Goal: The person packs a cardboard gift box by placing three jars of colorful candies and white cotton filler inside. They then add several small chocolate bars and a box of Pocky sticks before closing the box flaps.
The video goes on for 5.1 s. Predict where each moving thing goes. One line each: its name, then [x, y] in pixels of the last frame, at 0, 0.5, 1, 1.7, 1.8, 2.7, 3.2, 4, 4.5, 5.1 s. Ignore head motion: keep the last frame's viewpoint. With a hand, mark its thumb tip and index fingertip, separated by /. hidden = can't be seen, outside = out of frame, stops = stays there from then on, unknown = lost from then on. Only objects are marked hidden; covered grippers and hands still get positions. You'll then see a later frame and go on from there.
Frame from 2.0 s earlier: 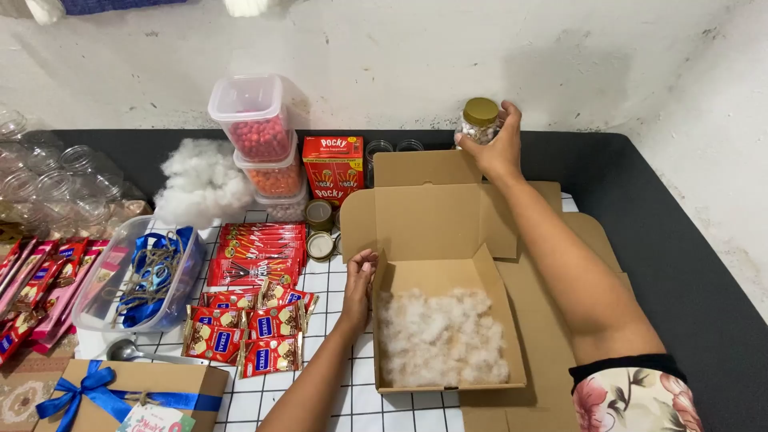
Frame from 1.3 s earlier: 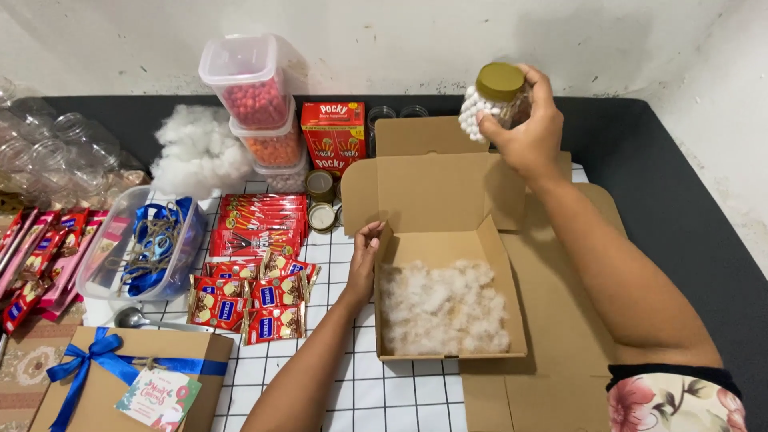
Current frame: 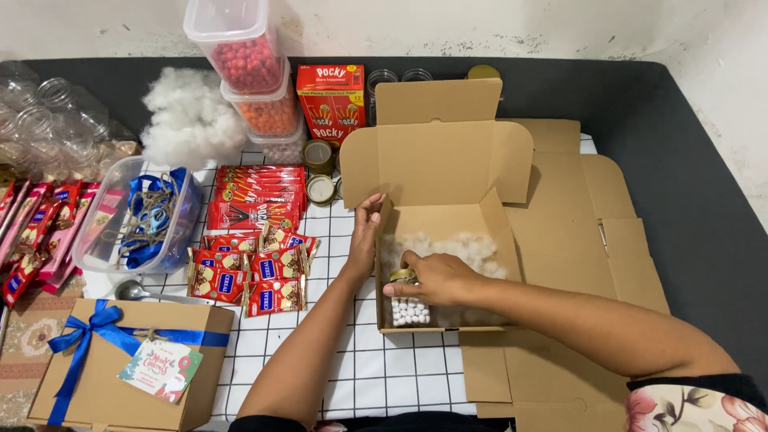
gold-lidded jar of orange candies: [482, 74] [482, 74] [484, 77] [523, 79] [548, 74] [450, 300] stops
right hand: [384, 288]/[410, 274] [514, 96]/[507, 86] [507, 89]/[470, 75] [557, 77]/[522, 45] [590, 74]/[556, 39] [474, 277]/[428, 269] [475, 278]/[433, 272] [504, 114]/[493, 95] [482, 129]/[478, 116] [514, 116]/[505, 83]

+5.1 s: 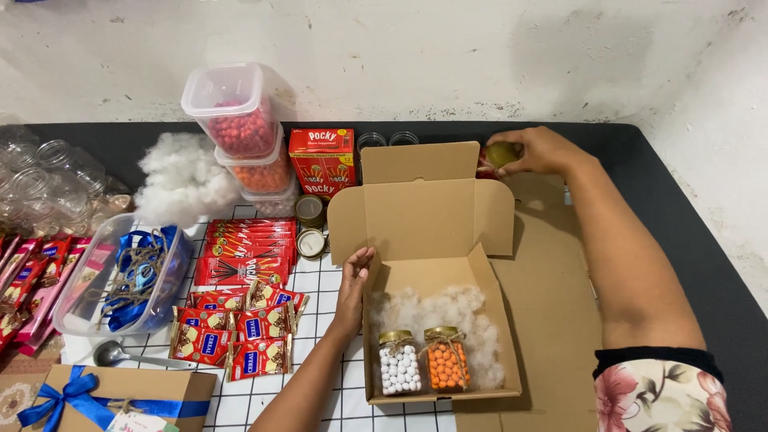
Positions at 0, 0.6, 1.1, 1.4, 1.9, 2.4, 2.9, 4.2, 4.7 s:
gold-lidded jar of red candies: [496, 160] [504, 283] [488, 355] [486, 356] [484, 358] [477, 359] [469, 358] [492, 358] [492, 358]
large clump of white cotton: [184, 179] [184, 179] [184, 179] [184, 179] [184, 179] [184, 179] [184, 179] [184, 179] [206, 173]
left hand: [363, 269]/[365, 249] [364, 268]/[365, 248] [364, 268]/[363, 248] [364, 267]/[363, 247] [364, 268]/[363, 247] [363, 268]/[363, 248] [365, 270]/[365, 248] [270, 225]/[249, 207] [228, 195]/[200, 140]
right hand: [498, 173]/[489, 142] [524, 286]/[490, 254] [494, 335]/[458, 322] [491, 336]/[465, 326] [478, 349]/[470, 338] [470, 389]/[446, 330] [454, 392]/[429, 331] [502, 326]/[490, 299] [513, 333]/[498, 311]

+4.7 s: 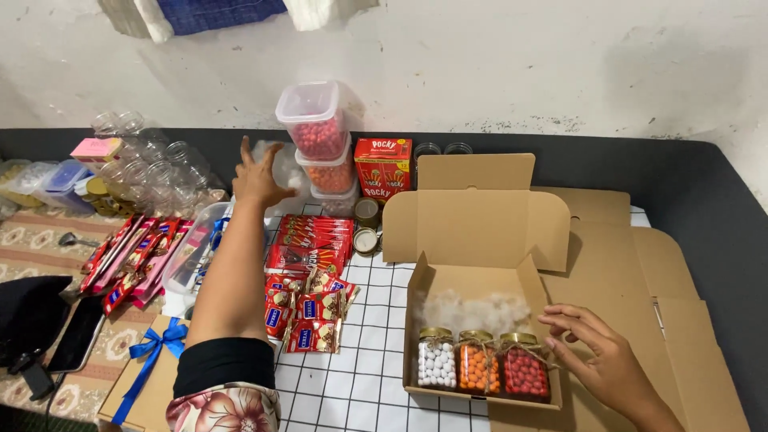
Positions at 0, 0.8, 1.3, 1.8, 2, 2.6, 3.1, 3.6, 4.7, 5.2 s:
large clump of white cotton: [282, 174] [479, 169] [664, 237] [657, 229] [656, 230] [636, 224] stops
small tuft of white cotton: hidden hidden [599, 199] [587, 181] [561, 193] [479, 260] [469, 295] [447, 305] [408, 273] [409, 272]
left hand: [297, 194]/[281, 146] [432, 183]/[439, 163] [594, 204]/[597, 197] [582, 195]/[572, 183] [528, 185]/[551, 185] [469, 272]/[469, 242] [466, 299]/[458, 288] [448, 314]/[449, 304] [416, 278]/[408, 270] [417, 279]/[409, 272]
right hand: [551, 345]/[538, 323] [578, 301]/[615, 234] [685, 259]/[698, 224] [654, 259]/[690, 231] [664, 260]/[680, 236] [582, 269]/[582, 236] [498, 294]/[487, 281] [470, 309]/[464, 303] [422, 382]/[424, 372] [425, 367]/[424, 359]

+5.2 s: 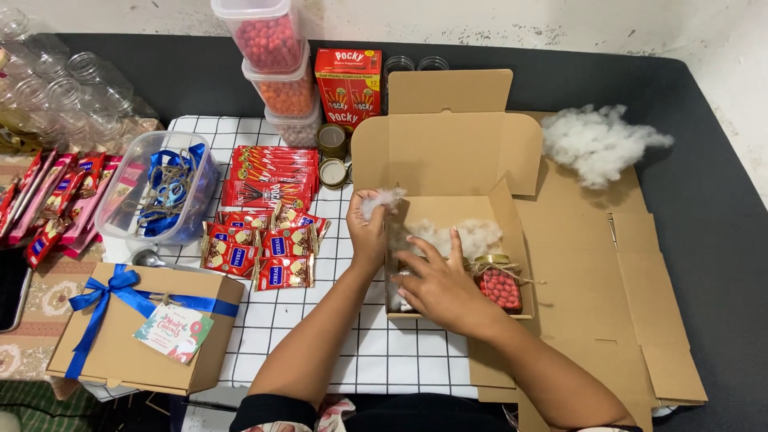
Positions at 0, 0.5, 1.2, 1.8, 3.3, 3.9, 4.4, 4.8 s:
small tuft of white cotton: [380, 200] [388, 196] [430, 233] [427, 237] hidden [435, 259] [421, 224] [441, 237]
left hand: [389, 207]/[380, 199] [394, 205]/[386, 187] [429, 234]/[415, 223] [433, 241]/[426, 232] [436, 270]/[436, 266] [439, 269]/[436, 261] [433, 228]/[429, 220] [433, 242]/[442, 217]
right hand: [400, 291]/[398, 284] [415, 275]/[403, 265] [446, 233]/[438, 223] [447, 237]/[438, 230] [435, 313]/[446, 309] [441, 310]/[449, 303] [438, 296]/[442, 279] [467, 269]/[462, 241]

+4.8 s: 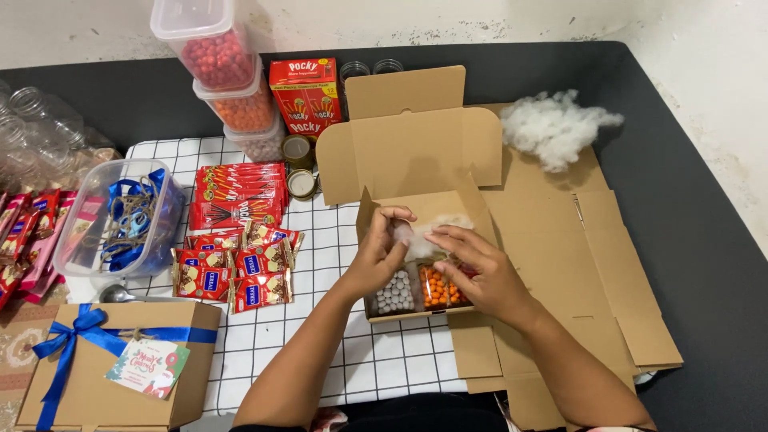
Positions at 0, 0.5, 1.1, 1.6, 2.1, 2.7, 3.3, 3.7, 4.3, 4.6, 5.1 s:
small tuft of white cotton: [408, 236] [492, 249] [457, 273] [459, 271] hidden hidden hidden hidden hidden hidden hidden
left hand: [401, 242]/[407, 216] [451, 292]/[448, 280] [448, 300]/[434, 290] [446, 301]/[444, 287] [449, 302]/[451, 270] [446, 303]/[448, 259] [439, 276]/[441, 238] [366, 207]/[378, 193] [353, 203]/[359, 189] stops
right hand: [435, 264]/[427, 237] [480, 249]/[476, 238] [463, 289]/[455, 278] [462, 297]/[454, 288] [462, 297]/[455, 280] [457, 286]/[452, 265] [478, 288]/[468, 282] [573, 176]/[578, 152] [536, 159]/[555, 137] [538, 172]/[538, 163] [559, 196]/[556, 165]

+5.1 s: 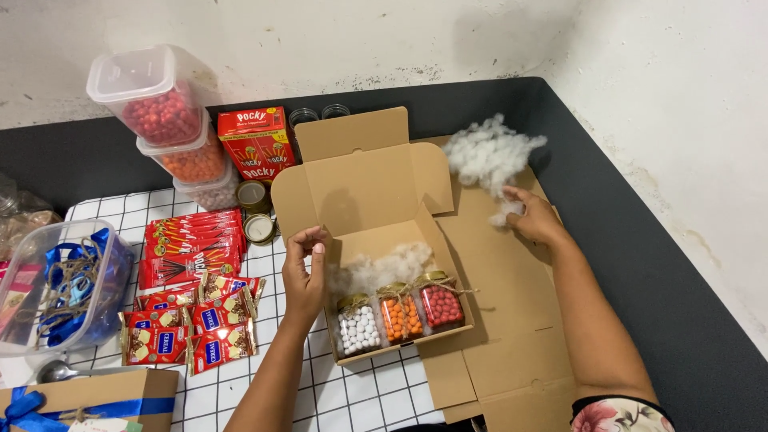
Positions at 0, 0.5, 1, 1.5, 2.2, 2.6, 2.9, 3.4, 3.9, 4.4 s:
large clump of white cotton: [491, 155] [497, 178] [502, 169] stops
small tuft of white cotton: [508, 211] [525, 258] [680, 213] [455, 268] [474, 280] [468, 302] [455, 280] hidden hidden hidden
left hand: [318, 245]/[320, 230] [338, 252]/[338, 235] [347, 261]/[348, 245] [446, 284]/[447, 247] [458, 287]/[460, 265] [439, 312]/[442, 295] [432, 311]/[436, 288] [435, 316]/[448, 285] [435, 312]/[449, 279] [342, 245]/[348, 232]
right hand: [510, 216]/[503, 188] [539, 275]/[510, 232] [694, 214]/[697, 198] [481, 281]/[465, 260] [473, 284]/[469, 266] [465, 310]/[463, 303] [459, 297]/[459, 296] [467, 319]/[468, 313] [457, 325]/[467, 318] [449, 310]/[455, 288]

